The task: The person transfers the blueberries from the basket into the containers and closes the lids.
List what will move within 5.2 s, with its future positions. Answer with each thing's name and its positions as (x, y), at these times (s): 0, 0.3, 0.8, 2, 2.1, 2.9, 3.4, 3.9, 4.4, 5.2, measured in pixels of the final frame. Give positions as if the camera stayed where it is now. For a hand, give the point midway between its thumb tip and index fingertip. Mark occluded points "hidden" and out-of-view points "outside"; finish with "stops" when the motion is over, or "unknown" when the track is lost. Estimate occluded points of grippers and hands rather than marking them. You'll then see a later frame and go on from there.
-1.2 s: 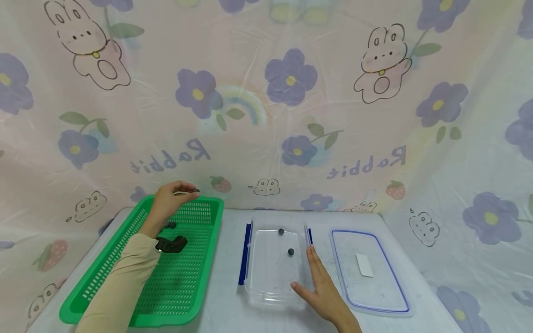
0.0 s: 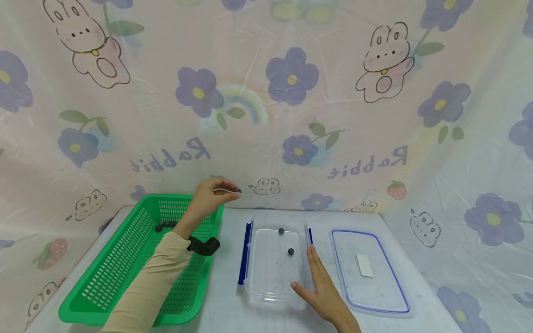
dark blueberry: (238, 191) (252, 192) (271, 195) (289, 220) (291, 222) (287, 236) (285, 243) stops
left hand: (240, 193) (253, 195) (274, 198) (293, 222) (294, 224) (291, 239) (288, 246) (288, 245) (292, 230) (292, 220)

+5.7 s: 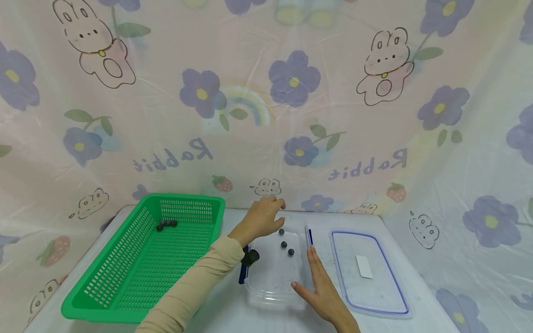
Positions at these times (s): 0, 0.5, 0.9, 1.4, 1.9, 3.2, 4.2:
left hand: (287, 215) (265, 209) (238, 195) (203, 182) (181, 179) (158, 217) (161, 225)

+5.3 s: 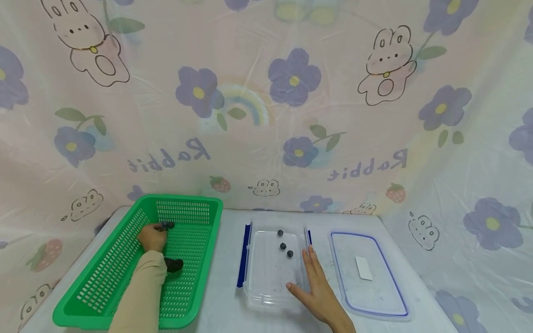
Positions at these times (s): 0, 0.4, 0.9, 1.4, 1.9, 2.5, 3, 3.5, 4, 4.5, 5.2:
dark blueberry: (160, 228) (162, 228) (165, 222) (162, 210) (169, 193) (195, 181) (221, 185) (245, 193) (272, 207) (286, 219) (289, 228)
left hand: (161, 230) (165, 231) (166, 223) (160, 210) (169, 194) (196, 184) (222, 187) (247, 196) (275, 210) (290, 223) (294, 231)

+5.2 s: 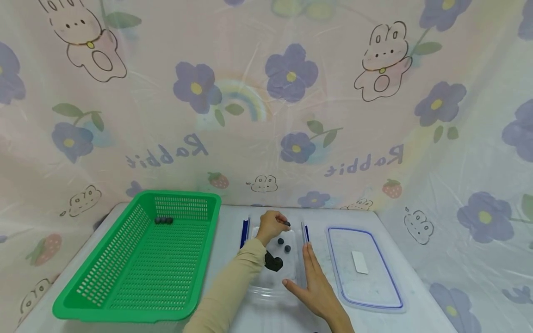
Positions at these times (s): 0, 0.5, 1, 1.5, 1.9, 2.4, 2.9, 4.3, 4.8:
dark blueberry: (286, 224) (286, 229) (279, 230) (277, 231) stops
left hand: (291, 227) (289, 232) (283, 234) (280, 235) (279, 235) (278, 237) (278, 228) (283, 207) (254, 198)

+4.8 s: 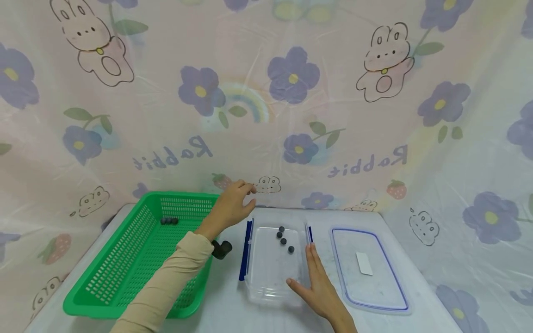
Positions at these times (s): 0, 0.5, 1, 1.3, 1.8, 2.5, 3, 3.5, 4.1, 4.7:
dark blueberry: (175, 221) (175, 221) (175, 221) (175, 221) (175, 221) hidden hidden (184, 222) (185, 223) (180, 208)
left hand: (257, 198) (213, 175) (185, 181) (175, 190) (171, 210) (173, 220) (176, 222) (181, 224) (183, 225) (179, 210)

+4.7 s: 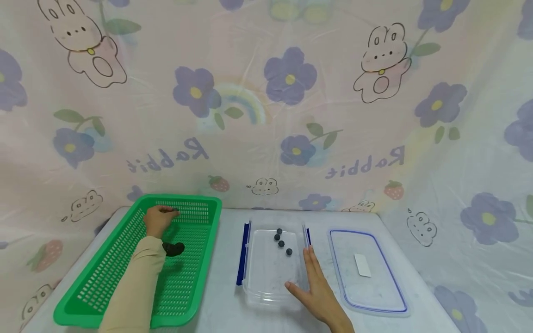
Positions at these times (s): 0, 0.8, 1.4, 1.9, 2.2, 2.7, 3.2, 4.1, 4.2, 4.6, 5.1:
dark blueberry: (176, 211) (188, 192) (219, 188) (250, 196) (270, 203) (289, 214) (293, 237) (290, 237) (290, 239) (290, 242) (289, 243)
left hand: (175, 213) (188, 194) (220, 191) (253, 200) (272, 207) (292, 218) (297, 241) (292, 241) stops

